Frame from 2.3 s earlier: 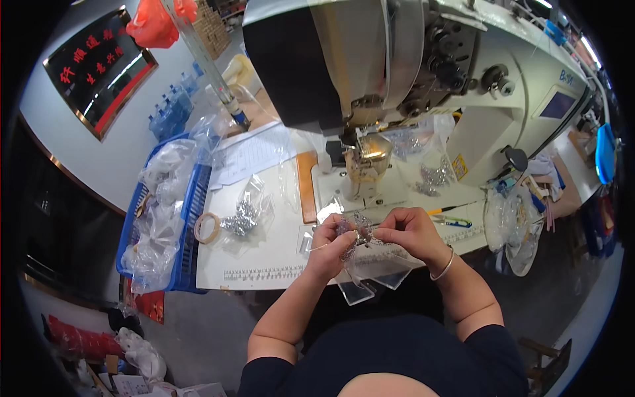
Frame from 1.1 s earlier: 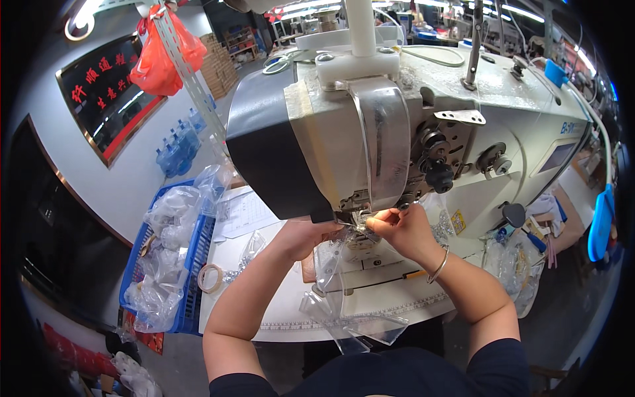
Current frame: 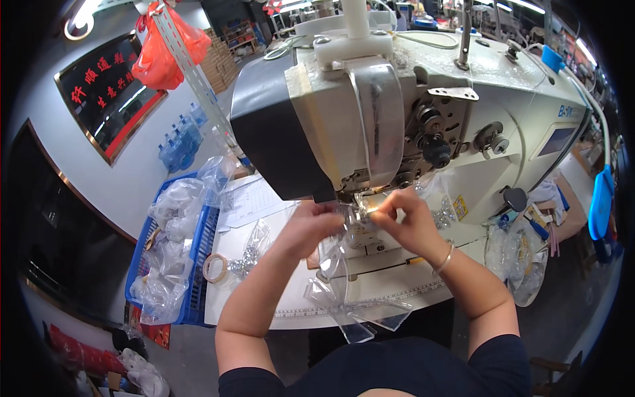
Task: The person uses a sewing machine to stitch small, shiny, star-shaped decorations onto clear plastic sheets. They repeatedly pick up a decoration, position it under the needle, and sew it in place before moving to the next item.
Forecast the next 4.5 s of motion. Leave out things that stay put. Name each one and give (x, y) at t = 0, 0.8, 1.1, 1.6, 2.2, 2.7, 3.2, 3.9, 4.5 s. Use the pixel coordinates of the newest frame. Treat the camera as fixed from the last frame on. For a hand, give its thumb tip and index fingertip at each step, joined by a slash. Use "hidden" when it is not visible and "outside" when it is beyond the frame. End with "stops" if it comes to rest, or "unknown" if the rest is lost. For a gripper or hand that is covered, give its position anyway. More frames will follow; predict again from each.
clear plastic strip with rhinestone decoration: (354, 215) (356, 263) (342, 271) (350, 278) (355, 287) (337, 275) (327, 281) (347, 289) (341, 290)
left hand: (341, 218)/(347, 208) (320, 296)/(310, 288) (341, 281)/(347, 259) (355, 292)/(359, 277) (352, 304)/(355, 285) (342, 326)/(338, 289) (326, 292)/(313, 271) (337, 296)/(340, 266) (331, 294)/(351, 280)
right hand: (376, 217)/(384, 221) (374, 264)/(374, 262) (364, 269)/(364, 269) (378, 263)/(380, 235) (366, 277)/(370, 266) (361, 271)/(360, 273) (352, 288)/(350, 275) (360, 278)/(360, 270) (372, 283)/(358, 264)

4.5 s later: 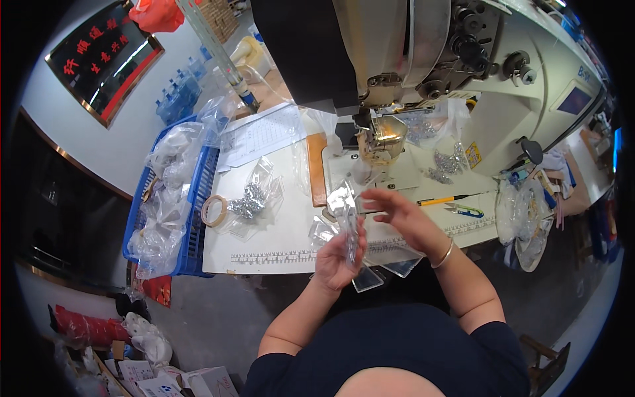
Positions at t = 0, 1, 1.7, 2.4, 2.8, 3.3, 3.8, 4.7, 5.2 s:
clear plastic strip with rhinestone decoration: (350, 228) (364, 239) (369, 242) (364, 239) stops
left hand: (339, 232)/(361, 217) (353, 245)/(356, 221) (349, 241)/(360, 220) (363, 243)/(355, 220) (350, 235)/(341, 217) (352, 236)/(345, 217) (361, 241)/(350, 215) (345, 240)/(346, 214) (361, 242)/(350, 214)
right hand: (386, 219)/(370, 198) (378, 227)/(375, 206) (369, 233)/(371, 222) (364, 232)/(366, 220) (383, 239)/(382, 227) (384, 236)/(381, 220) (359, 226)/(360, 221) (351, 219)/(356, 216) (356, 222)/(359, 218)

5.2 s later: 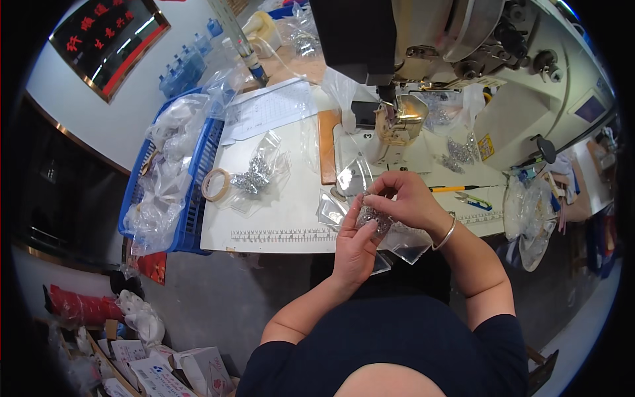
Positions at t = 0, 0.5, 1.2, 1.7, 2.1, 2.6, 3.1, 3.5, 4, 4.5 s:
clear plastic strip with rhinestone decoration: (373, 218) (368, 216) (364, 211) (381, 234) (381, 230) (417, 192) (399, 180) (410, 181) (399, 149) (387, 125)
left hand: (372, 224)/(362, 194) (369, 217)/(366, 202) (363, 218)/(362, 203) (374, 237)/(379, 218) (373, 228)/(381, 204) (414, 209)/(405, 165) (417, 192)/(395, 160) (407, 219)/(415, 161) (388, 147)/(394, 136) (374, 113)/(376, 109)
right hand: (369, 203)/(373, 199) (373, 203)/(376, 198) (427, 174)/(431, 167) (391, 227)/(378, 212) (387, 222)/(393, 216) (422, 187)/(433, 187) (419, 173)/(430, 174) (422, 167)/(429, 172) (415, 132)/(424, 136) (405, 114)/(413, 125)

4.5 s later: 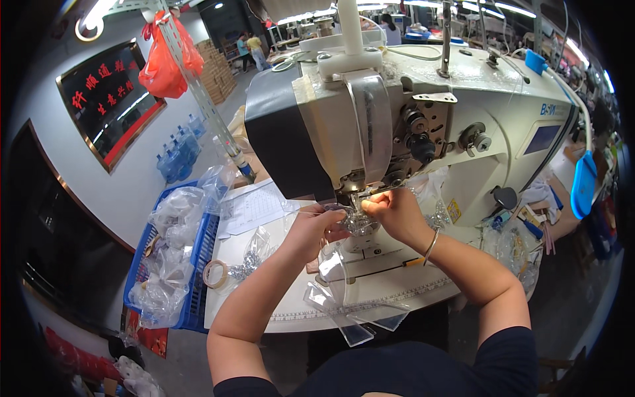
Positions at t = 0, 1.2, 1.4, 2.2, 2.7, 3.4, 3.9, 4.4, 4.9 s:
clear plastic strip with rhinestone decoration: (352, 219) (352, 215) (352, 215) (352, 215) (357, 244) (353, 283) (356, 291) (360, 297) (362, 303)
green and blue thread snips: (453, 264) (453, 264) (453, 264) (453, 264) (453, 264) (453, 264) (455, 265) (380, 290) (384, 295)
left hand: (340, 212)/(342, 207) (337, 206)/(342, 203) (338, 206)/(343, 202) (338, 205)/(341, 200) (345, 239)/(348, 233) (341, 289)/(346, 279) (342, 295)/(350, 285) (341, 298)/(349, 289) (343, 299)/(352, 290)
right hand: (367, 207)/(376, 214) (366, 196)/(377, 209) (366, 197)/(374, 208) (363, 195)/(379, 211) (372, 229)/(381, 231) (428, 257)/(427, 249) (468, 268)/(465, 259) (385, 296)/(381, 281) (382, 301)/(380, 289)

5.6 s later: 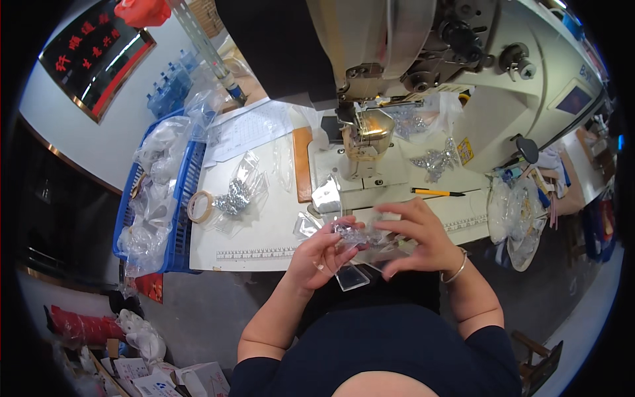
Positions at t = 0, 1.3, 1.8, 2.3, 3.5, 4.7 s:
clear plastic strip with rhinestone decoration: (363, 239) (349, 216) (345, 225) (347, 230) (352, 230) (361, 237)
green and blue thread snips: (399, 239) (453, 176) (372, 232) (362, 232) (365, 228) (386, 235)
left hand: (330, 228)/(350, 219) (334, 225)/(356, 233) (348, 243)/(351, 251) (351, 246)/(354, 254) (331, 217)/(348, 210) (356, 242)/(351, 207)
right hand: (389, 248)/(386, 225) (441, 189)/(435, 169) (368, 238)/(367, 222) (368, 234)/(366, 220) (372, 238)/(368, 227) (395, 232)/(393, 221)

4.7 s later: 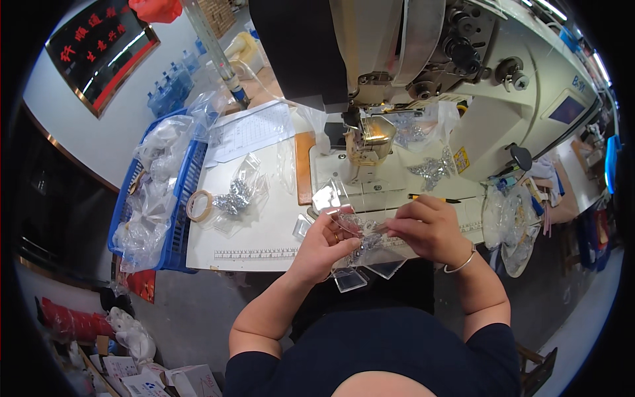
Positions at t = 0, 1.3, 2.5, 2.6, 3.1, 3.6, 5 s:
clear plastic strip with rhinestone decoration: (361, 238) (360, 235) (336, 217) (328, 211) (325, 210) (323, 207) (229, 198)
green and blue thread snips: (392, 229) (394, 222) (370, 230) (363, 230) (354, 222) (357, 220) (443, 217)
left hand: (356, 243)/(353, 209) (348, 240)/(351, 209) (334, 220)/(322, 206) (329, 219)/(313, 207) (327, 218)/(309, 206) (322, 217)/(306, 205) (221, 203)/(223, 174)
right hand: (395, 234)/(393, 223) (390, 232)/(388, 215) (380, 240)/(374, 222) (369, 237)/(362, 220) (362, 235)/(352, 216) (361, 227)/(358, 214) (441, 221)/(439, 211)

